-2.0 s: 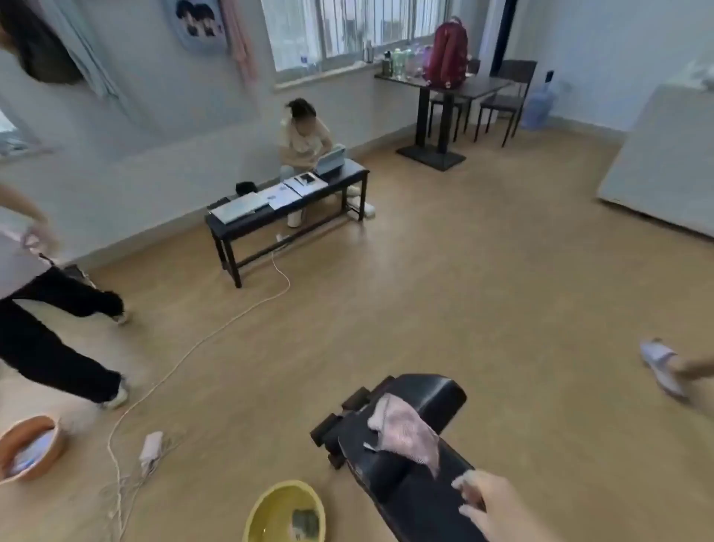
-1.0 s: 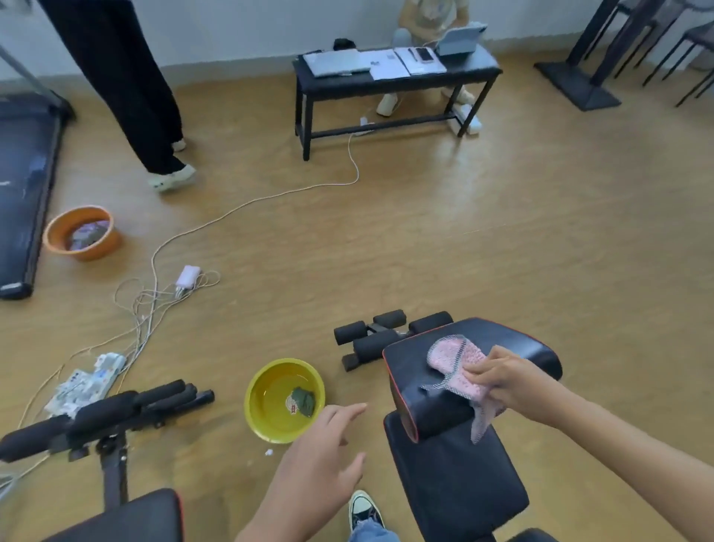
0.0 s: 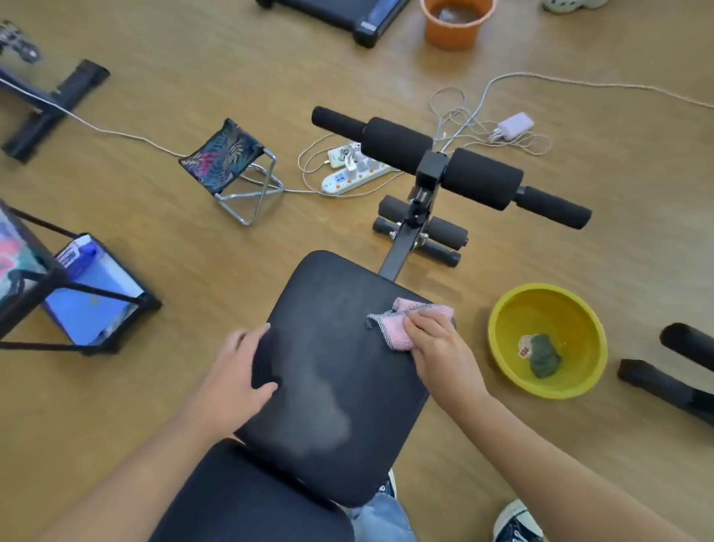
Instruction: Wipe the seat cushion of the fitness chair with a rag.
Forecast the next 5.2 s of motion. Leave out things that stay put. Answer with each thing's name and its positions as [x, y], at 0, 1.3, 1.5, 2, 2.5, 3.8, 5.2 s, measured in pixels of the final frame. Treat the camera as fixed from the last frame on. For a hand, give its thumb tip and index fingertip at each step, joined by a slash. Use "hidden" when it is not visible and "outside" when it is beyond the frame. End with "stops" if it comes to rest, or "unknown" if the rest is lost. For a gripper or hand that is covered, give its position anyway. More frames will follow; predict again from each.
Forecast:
pink rag with grey trim: [404, 323] [402, 340] [341, 451] [340, 472] [317, 460] [333, 430] [303, 460]
left hand: [277, 382]/[266, 324] [248, 396]/[250, 361] [248, 396]/[244, 362] [248, 401]/[245, 368] [248, 399]/[245, 367] stops
right hand: [417, 346]/[407, 324] [408, 377]/[401, 371] [364, 462]/[360, 449] [369, 487]/[371, 504] [342, 484]/[345, 500] [353, 436]/[352, 446] [328, 471]/[314, 461]

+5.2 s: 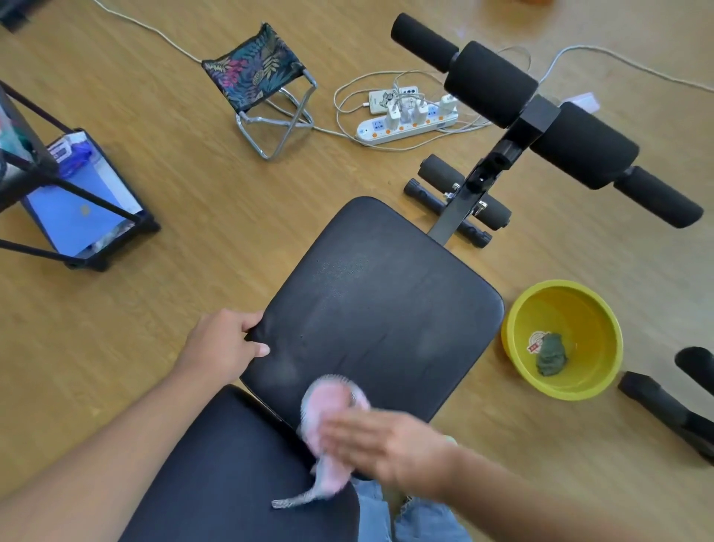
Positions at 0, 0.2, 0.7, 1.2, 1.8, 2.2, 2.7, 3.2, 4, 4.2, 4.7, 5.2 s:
pink rag with grey trim: [329, 427] [440, 278] [380, 315] [336, 370] [323, 349] [317, 341] [388, 275] [411, 267] [369, 280] [271, 410] [310, 315] [345, 265]
left hand: [263, 344]/[268, 310] [264, 342]/[264, 307] [264, 343]/[260, 304] [263, 341]/[260, 304] [263, 344]/[266, 306] [264, 343]/[264, 306] [263, 342]/[260, 305] [261, 341]/[260, 303] [260, 340]/[260, 302] [263, 341]/[261, 302] [257, 341]/[264, 309] [250, 368]/[271, 318]
right hand: [348, 440]/[332, 427] [441, 310]/[426, 281] [400, 335]/[373, 322] [352, 390]/[332, 375] [344, 371]/[326, 366] [332, 363]/[312, 350] [378, 312]/[368, 282] [407, 299]/[393, 278] [362, 310]/[348, 293] [289, 433]/[272, 425] [313, 348]/[296, 332] [344, 300]/[324, 277]

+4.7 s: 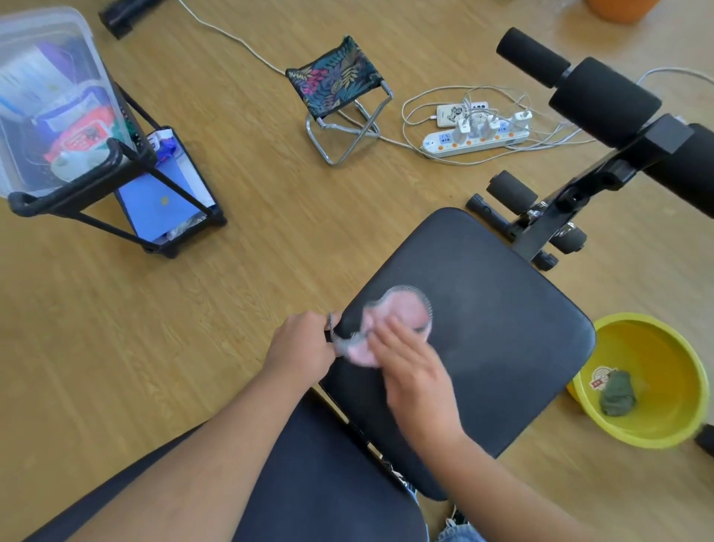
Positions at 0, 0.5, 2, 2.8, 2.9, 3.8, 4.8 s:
pink rag with grey trim: [390, 322] [429, 275] [409, 267] [451, 220] [382, 263] [393, 224] [396, 220]
left hand: [334, 342]/[340, 311] [326, 368]/[347, 320] [312, 375]/[347, 337] [327, 363]/[338, 314] [331, 361]/[337, 322] [329, 353]/[321, 334] [333, 358]/[322, 365]
right hand: [391, 355]/[375, 337] [424, 310]/[405, 285] [404, 311]/[386, 297] [449, 258]/[430, 247] [390, 304]/[369, 289] [404, 228]/[399, 236] [409, 217]/[414, 223]

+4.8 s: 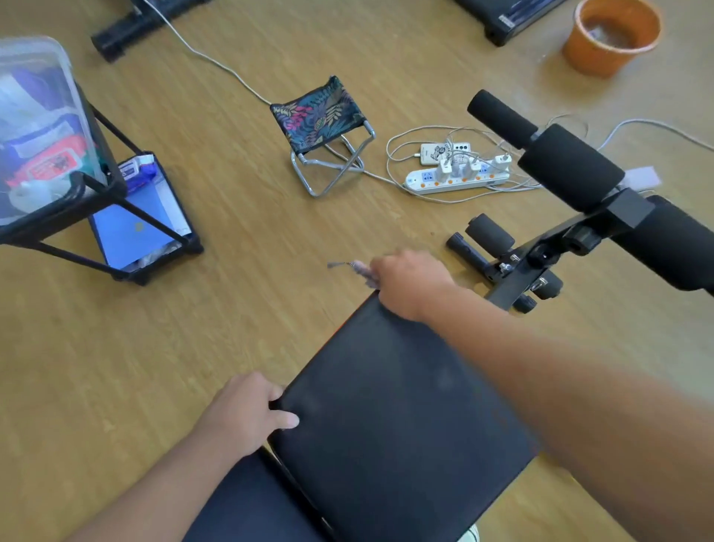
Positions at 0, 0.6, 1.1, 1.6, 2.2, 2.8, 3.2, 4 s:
pink rag with grey trim: [364, 272] [429, 253] [508, 322] [548, 370] [582, 419] [503, 502] [480, 521] outside
left hand: [290, 419]/[274, 431] [295, 419]/[266, 421] [294, 417]/[274, 417] [291, 416]/[272, 411] [287, 421]/[264, 415] [287, 424]/[268, 410] [291, 416]/[260, 411] [298, 418]/[269, 413]
right hand: [377, 271]/[383, 275] [443, 284]/[435, 277] [507, 331]/[515, 347] [547, 382]/[539, 382] [566, 401]/[556, 430] [480, 486]/[488, 509] [457, 500]/outside outside

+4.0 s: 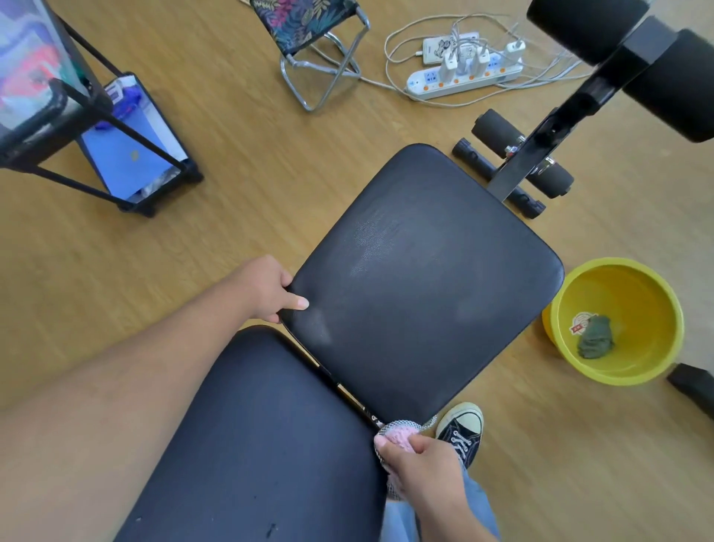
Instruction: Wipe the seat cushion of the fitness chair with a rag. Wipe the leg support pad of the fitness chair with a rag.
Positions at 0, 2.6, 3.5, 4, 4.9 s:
pink rag with grey trim: [400, 445] outside outside outside outside
left hand: [307, 301]/[278, 293] outside outside outside outside
right hand: [372, 440]/[411, 469] outside outside outside outside

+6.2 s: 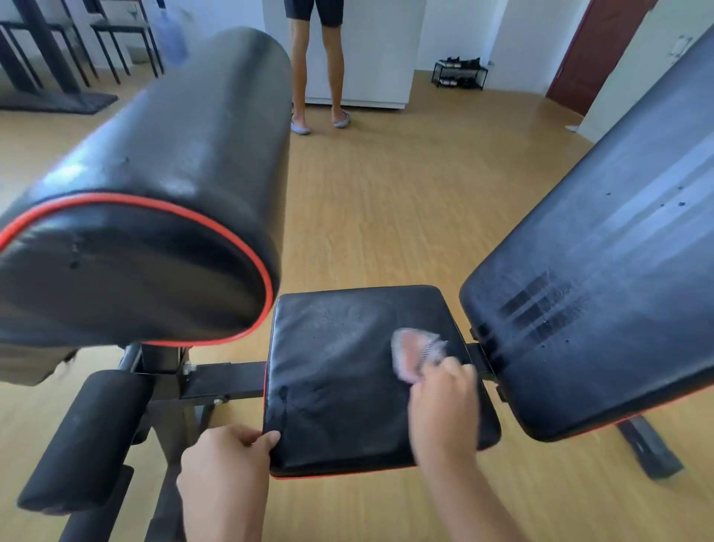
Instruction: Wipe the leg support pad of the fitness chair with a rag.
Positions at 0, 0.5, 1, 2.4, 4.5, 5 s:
pink rag with grey trim: [416, 353] [435, 368] [383, 391] [383, 317] [341, 309] [365, 327]
left hand: [280, 426]/[278, 436] [278, 436]/[278, 434] [269, 434]/[268, 437] [270, 437]/[269, 429] unknown
right hand: [423, 391]/[421, 380] [462, 409]/[454, 398] [415, 420]/[401, 394] [406, 336]/[399, 339] [377, 319]/[367, 313] [405, 330]/[391, 330]

